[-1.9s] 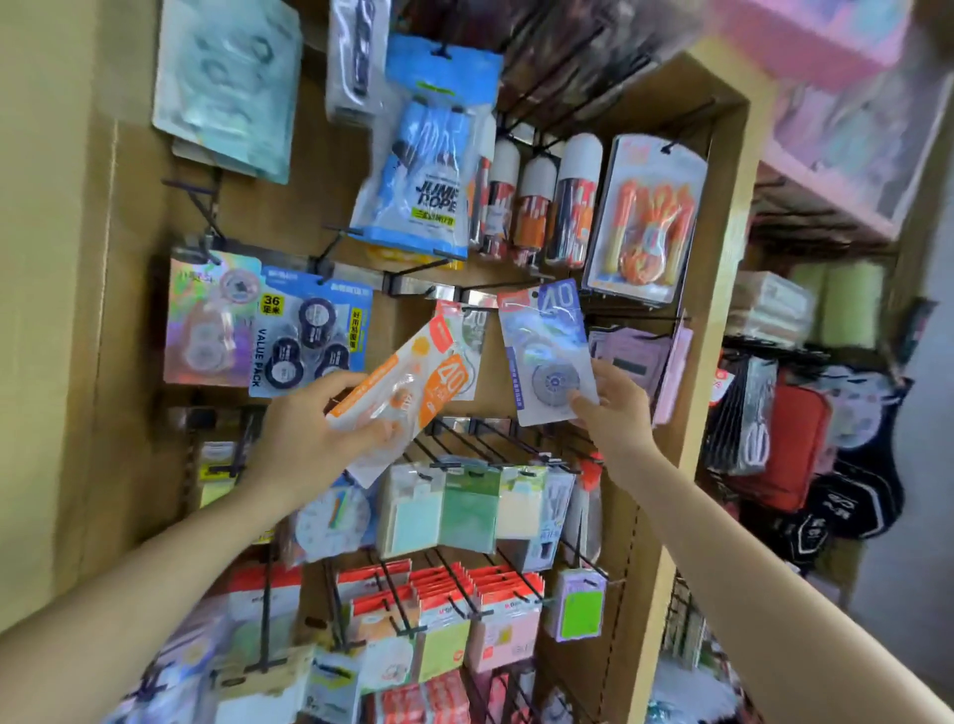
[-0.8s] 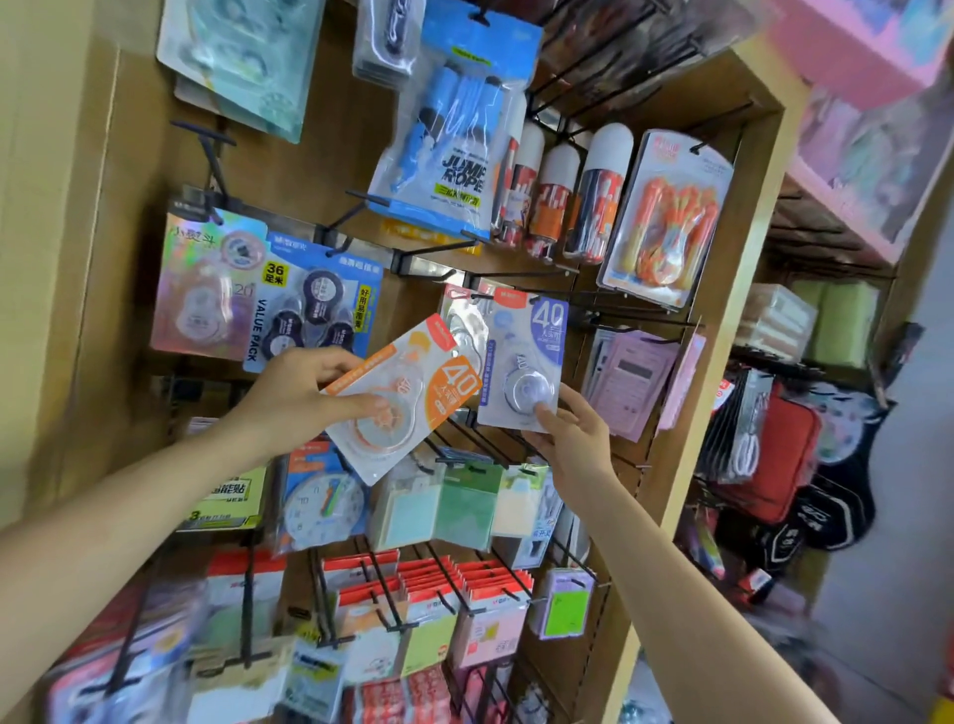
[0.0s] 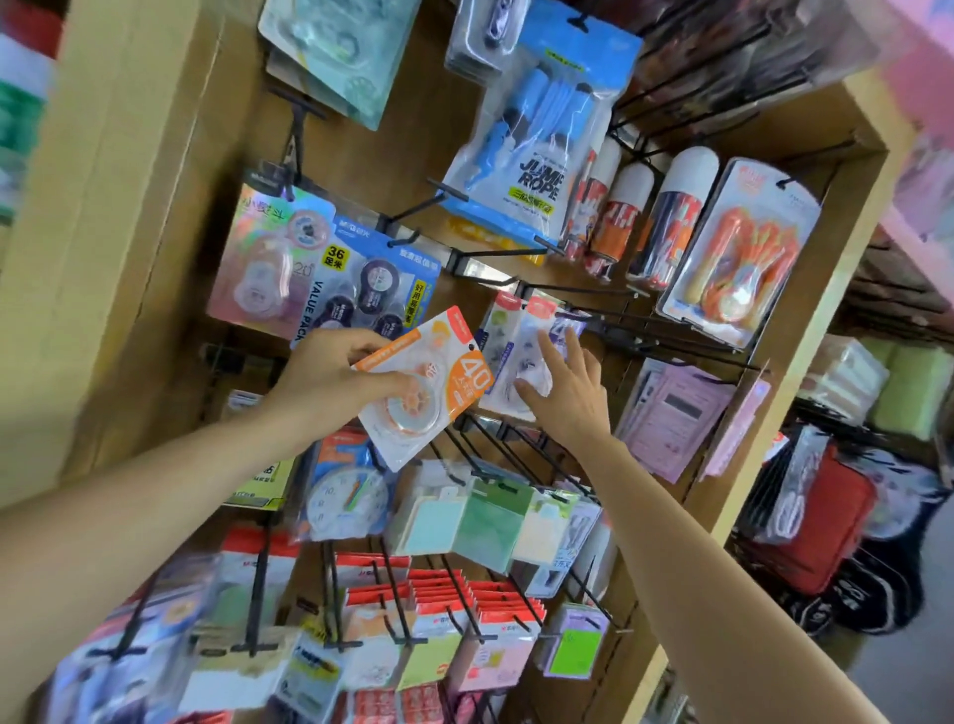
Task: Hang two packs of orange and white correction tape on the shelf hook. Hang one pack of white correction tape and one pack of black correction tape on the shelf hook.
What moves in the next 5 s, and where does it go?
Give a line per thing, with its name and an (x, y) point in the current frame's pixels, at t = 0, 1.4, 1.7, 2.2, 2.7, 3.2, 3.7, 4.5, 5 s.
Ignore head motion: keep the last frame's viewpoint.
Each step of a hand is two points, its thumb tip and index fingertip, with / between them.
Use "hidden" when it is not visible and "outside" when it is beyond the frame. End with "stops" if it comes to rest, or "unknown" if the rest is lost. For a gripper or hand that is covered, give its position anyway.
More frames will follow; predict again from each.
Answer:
purple and white correction tape pack: (534, 363) hidden (517, 351) (517, 351) hidden hidden hidden hidden hidden
orange and white correction tape pack: (423, 387) (500, 372) (593, 382) (571, 378) (523, 355) (517, 356) (517, 356) hidden hidden
left hand: (424, 386)/(411, 367) (447, 452)/(437, 430) (421, 476)/(423, 463) (418, 481)/(417, 469) (417, 479)/(412, 466) (414, 478)/(418, 461) outside outside outside
right hand: (518, 380)/(543, 331) (509, 400)/(526, 384) (600, 399)/(617, 385) (581, 388)/(596, 369) (532, 366)/(544, 355) (566, 441)/(564, 419) (538, 722)/(529, 696) outside outside

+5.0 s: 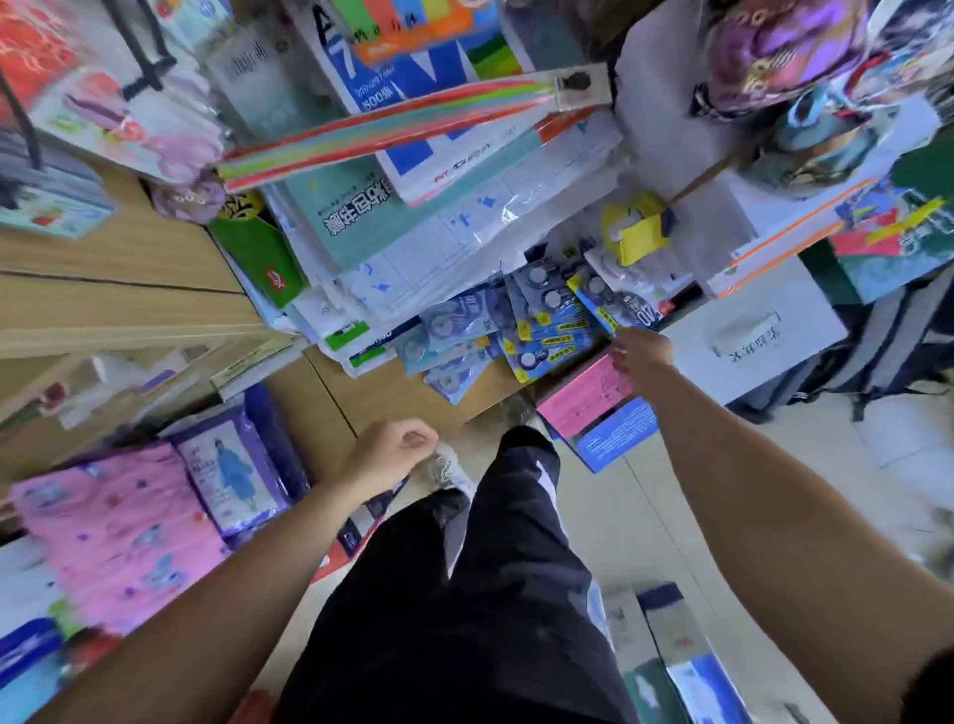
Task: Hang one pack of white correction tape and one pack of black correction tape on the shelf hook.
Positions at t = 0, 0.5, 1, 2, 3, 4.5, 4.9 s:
white correction tape pack with black 40 label: (632, 287) (629, 290) (548, 369) (474, 377) (444, 371) hidden hidden
blue value pack of black correction tape: (596, 296) (596, 296) (596, 296) (617, 299) (563, 347) hidden hidden
left hand: (431, 447)/(437, 447) (459, 435)/(465, 435) (490, 391)/(490, 358) (452, 408)/(445, 411) (403, 395)/(401, 386) unknown
right hand: (618, 343)/(615, 342) (625, 329)/(621, 328) (592, 386)/(595, 387) (616, 333)/(603, 343) (603, 365)/(600, 370) unknown

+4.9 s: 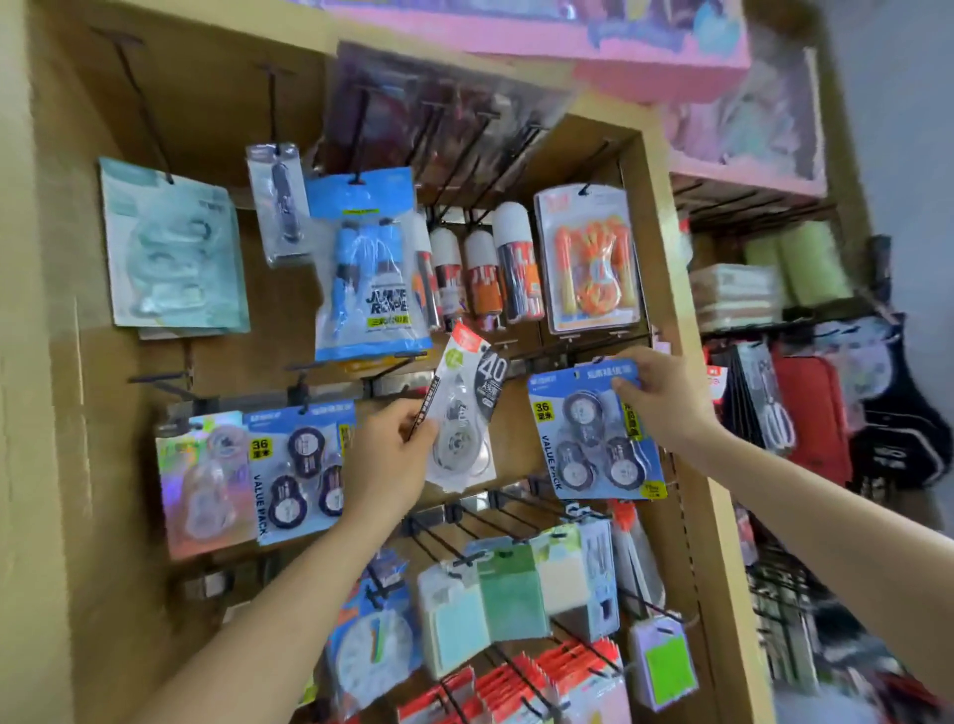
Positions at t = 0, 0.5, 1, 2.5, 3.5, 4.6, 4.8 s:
white correction tape pack with black 40 label: (462, 406) (474, 437) (490, 428) (462, 427) stops
blue value pack of black correction tape: (596, 430) (593, 442) (593, 517) (473, 524) (303, 461) (315, 463) (294, 472)
left hand: (431, 417)/(436, 422) (445, 441)/(456, 438) (462, 431)/(477, 432) (440, 573)/(436, 536) (100, 550)/(104, 497) (87, 564)/(109, 532) (82, 558)/(105, 536)
right hand: (615, 378)/(609, 368) (642, 410)/(639, 401) (647, 476)/(639, 474) (525, 474)/(520, 470) (333, 487)/(344, 443) (351, 481)/(373, 463) (348, 503)/(364, 471)

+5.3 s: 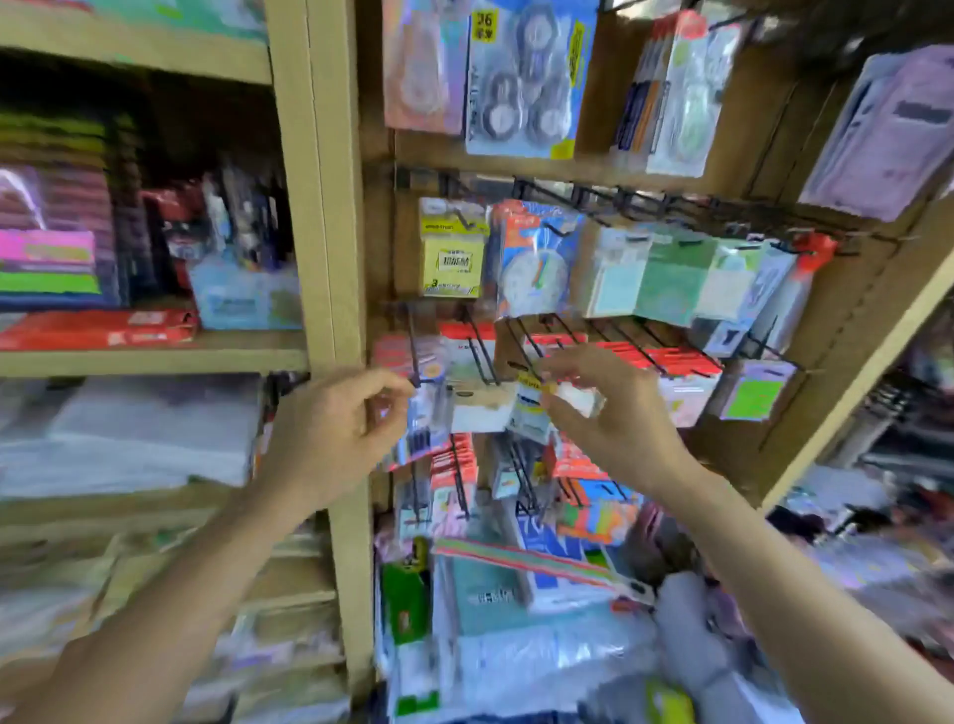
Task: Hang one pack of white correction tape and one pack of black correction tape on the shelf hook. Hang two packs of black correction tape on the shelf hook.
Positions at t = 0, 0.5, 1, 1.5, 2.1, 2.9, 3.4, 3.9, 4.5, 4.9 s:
blue value pack of black correction tape: hidden hidden outside outside outside outside outside (502, 603) (527, 307) (627, 40)
blue value pack of black correction tape: hidden hidden outside outside outside outside outside (359, 597) (310, 207) outside
left hand: (399, 407)/(409, 394) outside outside outside outside outside outside (347, 640)/(317, 600) (300, 300)/(227, 251) (330, 20)/outside
right hand: (550, 396)/(543, 373) outside outside outside outside outside outside (542, 617)/(559, 636) (571, 355)/(591, 349) (670, 107)/(697, 93)

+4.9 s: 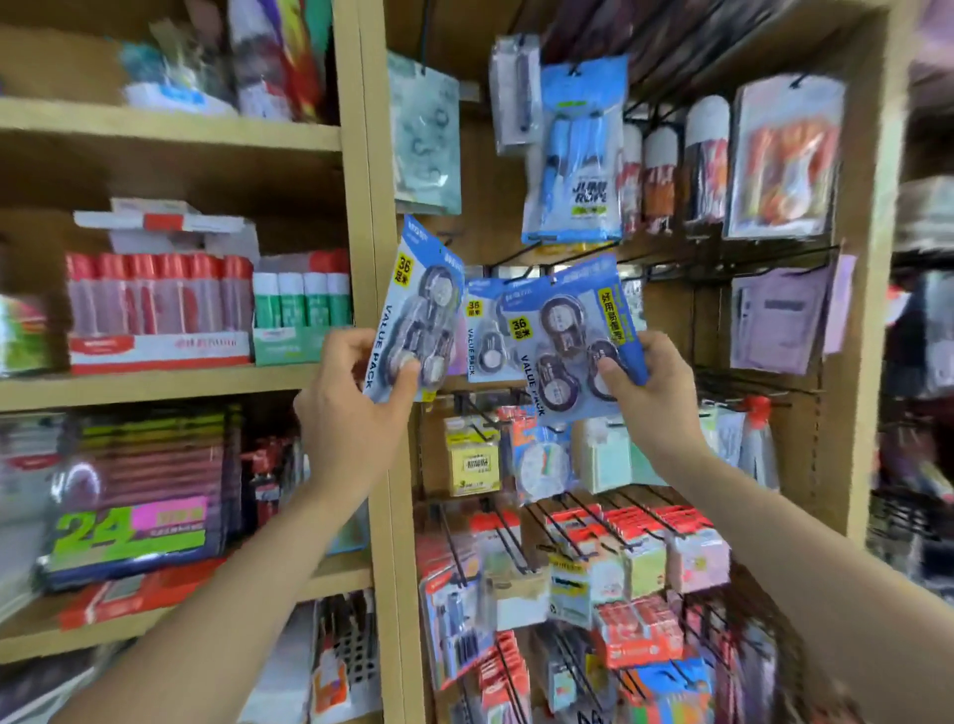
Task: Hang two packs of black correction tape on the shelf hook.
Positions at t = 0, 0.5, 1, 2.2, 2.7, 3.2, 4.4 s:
blue value pack of black correction tape: (571, 340) (560, 315) (531, 324) hidden (475, 319) (475, 319) hidden
blue value pack of black correction tape: (416, 311) (454, 294) (441, 303) (486, 309) (536, 327) (524, 314) (514, 324)
left hand: (408, 359)/(374, 346) (437, 328)/(418, 315) (434, 329)/(420, 320) (463, 342)/(428, 328) (444, 352)/(435, 331) (423, 354)/(419, 325) (420, 355)/(417, 334)
right hand: (606, 360)/(619, 352) (585, 327)/(592, 324) (565, 336)/(567, 331) (505, 325)/(524, 308) (554, 316)/(572, 287) (539, 307)/(549, 284) (500, 350)/(506, 306)

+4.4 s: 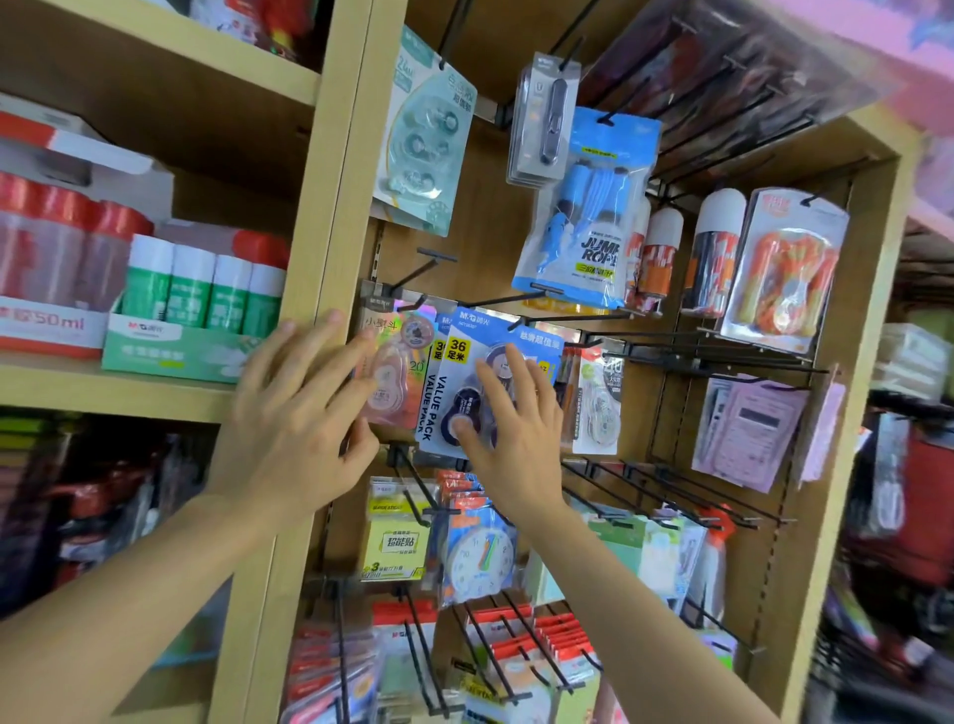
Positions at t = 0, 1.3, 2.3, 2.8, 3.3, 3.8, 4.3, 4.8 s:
left hand: (358, 406)/(361, 375) outside outside outside outside outside outside outside
right hand: (463, 415)/(482, 362) outside outside outside outside outside outside outside

